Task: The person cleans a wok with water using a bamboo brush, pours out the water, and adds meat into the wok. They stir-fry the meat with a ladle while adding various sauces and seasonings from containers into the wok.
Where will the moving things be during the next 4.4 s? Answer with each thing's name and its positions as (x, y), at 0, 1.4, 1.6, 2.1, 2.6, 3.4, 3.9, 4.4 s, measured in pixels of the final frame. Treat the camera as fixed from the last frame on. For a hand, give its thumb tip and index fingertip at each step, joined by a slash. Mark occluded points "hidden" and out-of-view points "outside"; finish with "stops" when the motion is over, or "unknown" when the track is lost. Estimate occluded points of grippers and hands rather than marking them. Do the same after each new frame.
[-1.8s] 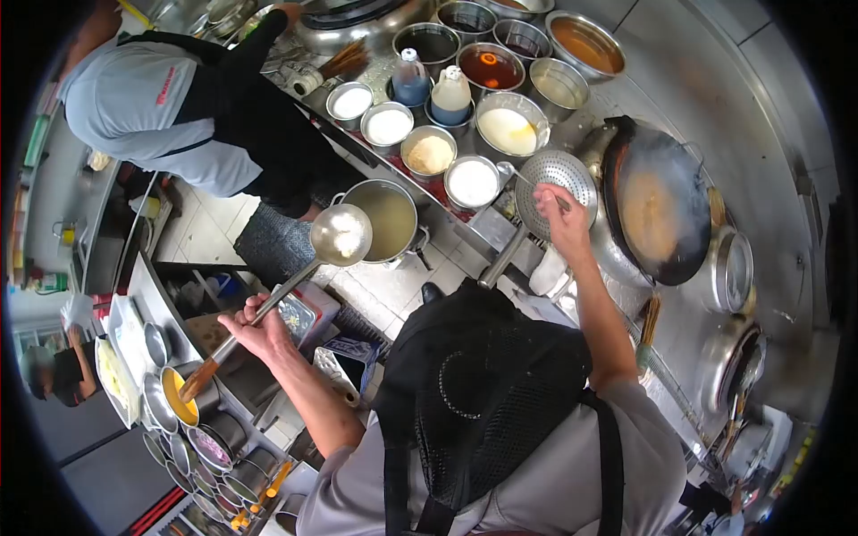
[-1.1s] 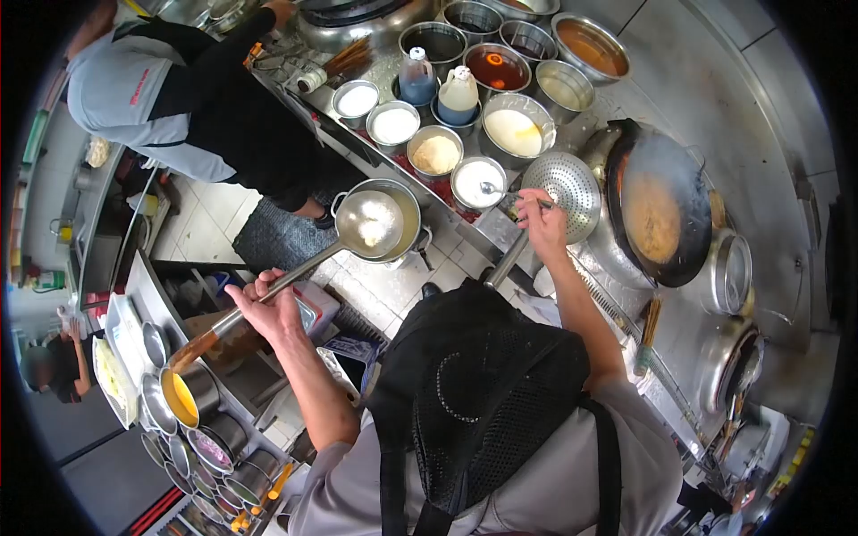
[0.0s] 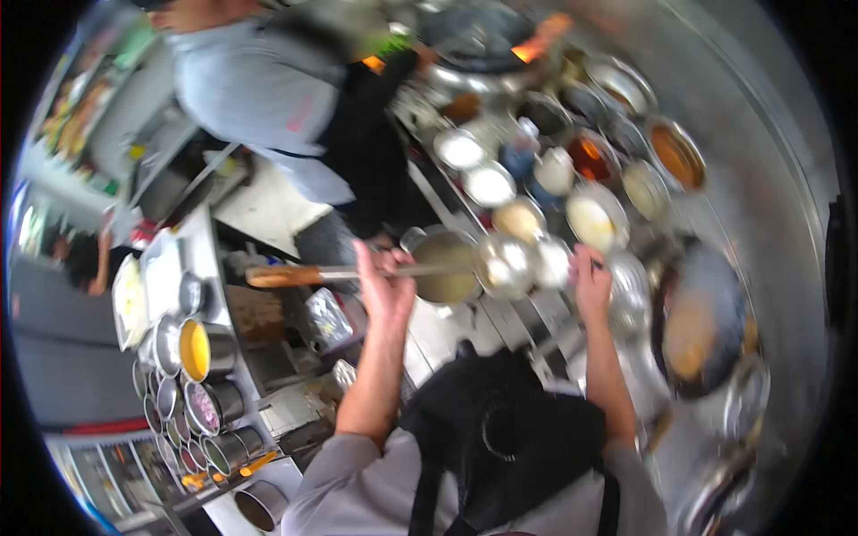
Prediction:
long steel ladle with wooden handle: (402, 271) (677, 409) (709, 406) (702, 401) (682, 404) (699, 423) (696, 417) (712, 394)
left hand: (351, 241)/(375, 268) (672, 387)/(677, 385) (605, 428)/(611, 409) (533, 415)/(530, 402) (501, 440)/(491, 433) (468, 427)/(457, 425) (526, 409)/(519, 405) (503, 430)/(500, 431)
right hand: (582, 251)/(575, 246) (665, 464)/(656, 450) (688, 458)/(686, 438) (682, 438)/(688, 430) (672, 430)/(667, 422) (694, 484)/(703, 462) (678, 454)/(690, 442) (692, 426)/(700, 413)

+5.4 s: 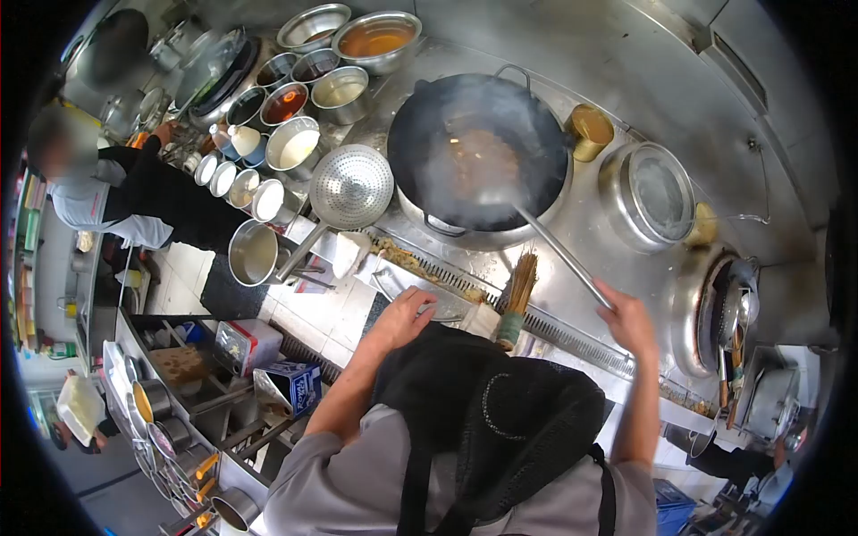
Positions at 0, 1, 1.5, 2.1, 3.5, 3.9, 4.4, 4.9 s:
long steel ladle with wooden handle: (554, 245) (564, 204) (409, 114) (346, 120) (327, 149) (336, 147) (334, 133) (319, 140)
left hand: (431, 308)/(432, 298) (300, 202)/(291, 185) (309, 148)/(304, 145) (317, 158)/(300, 144) (319, 108)/(321, 107) (298, 139)/(294, 134) (309, 147)/(308, 144) (312, 115)/(312, 112)
right hand: (603, 307)/(599, 276) (573, 280)/(580, 253) (413, 179)/(432, 151) (368, 163)/(376, 141) (348, 183)/(352, 168) (356, 182)/(360, 163) (358, 170)/(365, 151) (341, 176)/(347, 158)

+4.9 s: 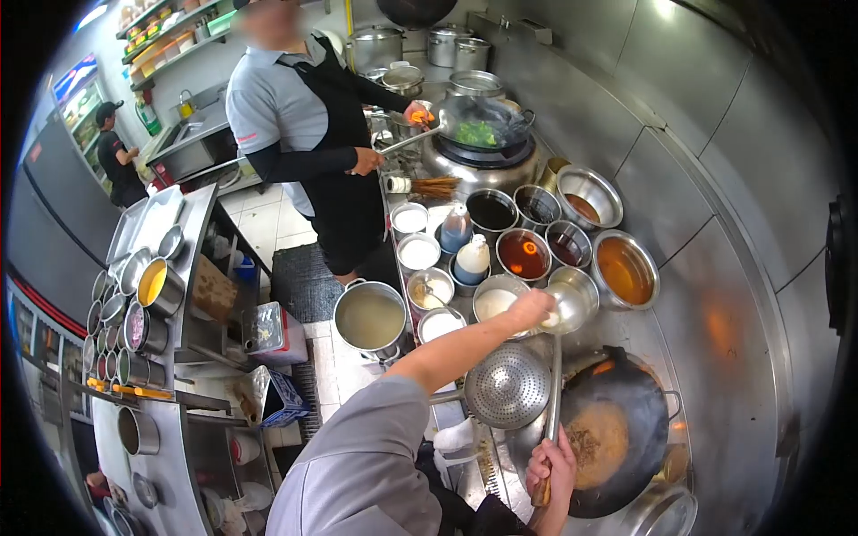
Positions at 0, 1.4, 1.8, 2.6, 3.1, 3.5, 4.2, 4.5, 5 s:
long steel ladle with wooden handle: (555, 382) (584, 509) (586, 505) (586, 503) (576, 487) outside (582, 507) (594, 484) outside
left hand: (545, 309)/(546, 305) (516, 338)/(519, 331) (530, 401)/(538, 398) (439, 470)/(445, 468) (428, 436)/(434, 434) (449, 434)/(456, 432) (450, 441)/(457, 440) (440, 425)/(446, 422) (460, 436)/(466, 433)
right hand: (548, 439)/(556, 415) outside (549, 535)/(575, 527) (559, 534)/(578, 521) outside/(573, 521) outside (547, 526)/(563, 520) (558, 520)/(580, 509) outside

